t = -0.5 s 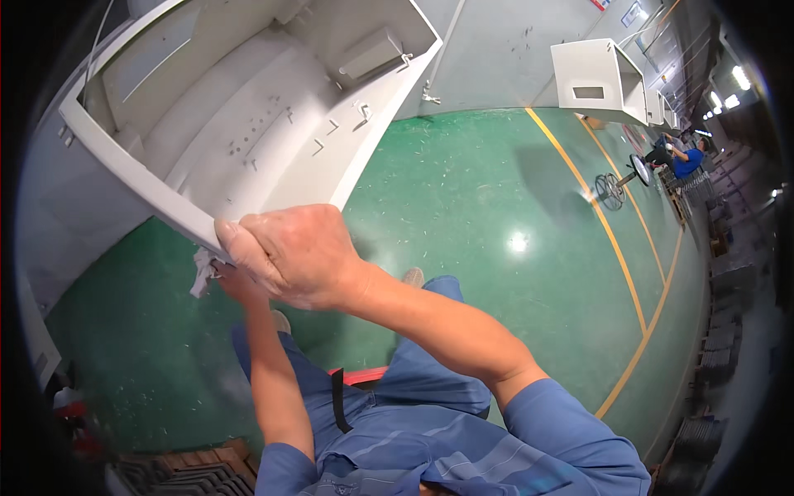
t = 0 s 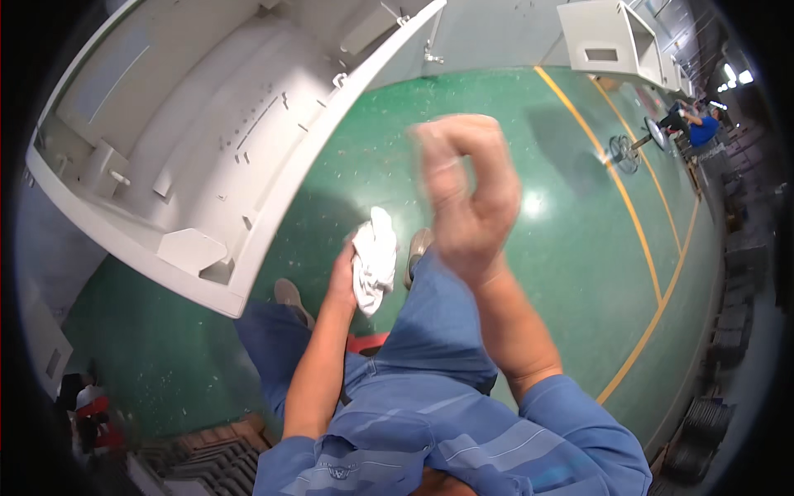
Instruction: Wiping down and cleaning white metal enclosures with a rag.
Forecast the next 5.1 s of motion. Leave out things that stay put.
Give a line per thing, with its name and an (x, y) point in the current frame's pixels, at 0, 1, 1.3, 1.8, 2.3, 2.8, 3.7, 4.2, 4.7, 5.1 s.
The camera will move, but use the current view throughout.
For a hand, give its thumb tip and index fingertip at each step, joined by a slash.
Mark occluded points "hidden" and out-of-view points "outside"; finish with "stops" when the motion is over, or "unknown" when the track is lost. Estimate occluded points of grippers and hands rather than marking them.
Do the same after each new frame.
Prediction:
white metal enclosure: (205, 136) (205, 136) (205, 136) (205, 136) (205, 136) (205, 136) (205, 136) (205, 136) (154, 106) (129, 138)
white cloth rag: (373, 260) (393, 239) (392, 246) (387, 238) (378, 235) (391, 218) (367, 228) (362, 235) (157, 179) (247, 169)
left hand: (349, 233)/(374, 224) (380, 218)/(385, 200) (383, 230)/(393, 218) (359, 206)/(359, 198) (373, 236)/(361, 212) (349, 238)/(356, 236) (351, 222)/(357, 218) (158, 131)/(127, 118) (193, 222)/(175, 201) (169, 238)/(156, 223)
right hand: (408, 158)/(409, 146) (408, 236)/(389, 231) (401, 242)/(388, 230) (407, 229)/(392, 224) (404, 235)/(400, 212) (414, 220)/(400, 209) (373, 246)/(378, 230) (363, 233)/(358, 222) (176, 192)/(164, 153) (252, 162)/(248, 162)

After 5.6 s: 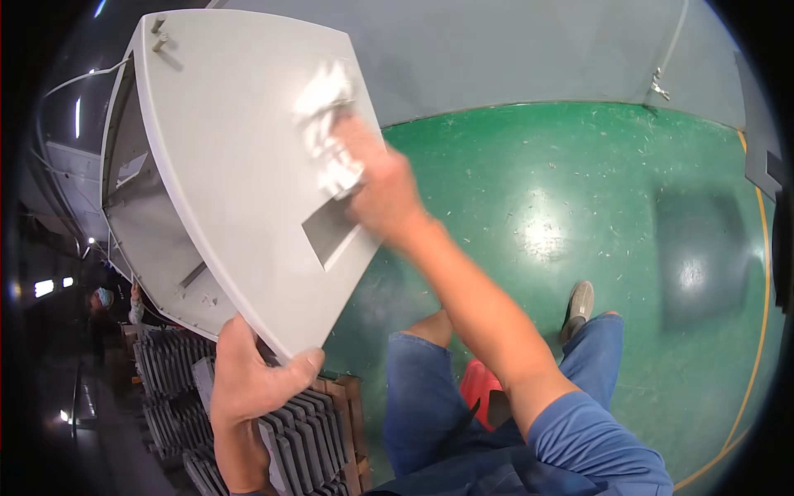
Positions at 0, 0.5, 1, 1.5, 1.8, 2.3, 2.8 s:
white metal enclosure: (236, 180) (231, 166) (221, 171) (216, 174) (209, 176) (180, 176) (214, 150)
white cloth rag: (329, 128) (249, 239) (324, 108) (377, 155) (312, 209) (194, 134) (304, 118)
left hand: (315, 353)/(297, 308) (303, 349)/(287, 304) (277, 330)/(262, 282) (273, 307)/(259, 262) (264, 278)/(259, 246) (204, 289)/(234, 272) (249, 269)/(242, 254)
right hand: (351, 178)/(338, 145) (312, 255)/(274, 219) (366, 137)/(354, 98) (384, 167)/(367, 146) (321, 242)/(316, 203) (211, 175)/(185, 133) (316, 127)/(310, 123)

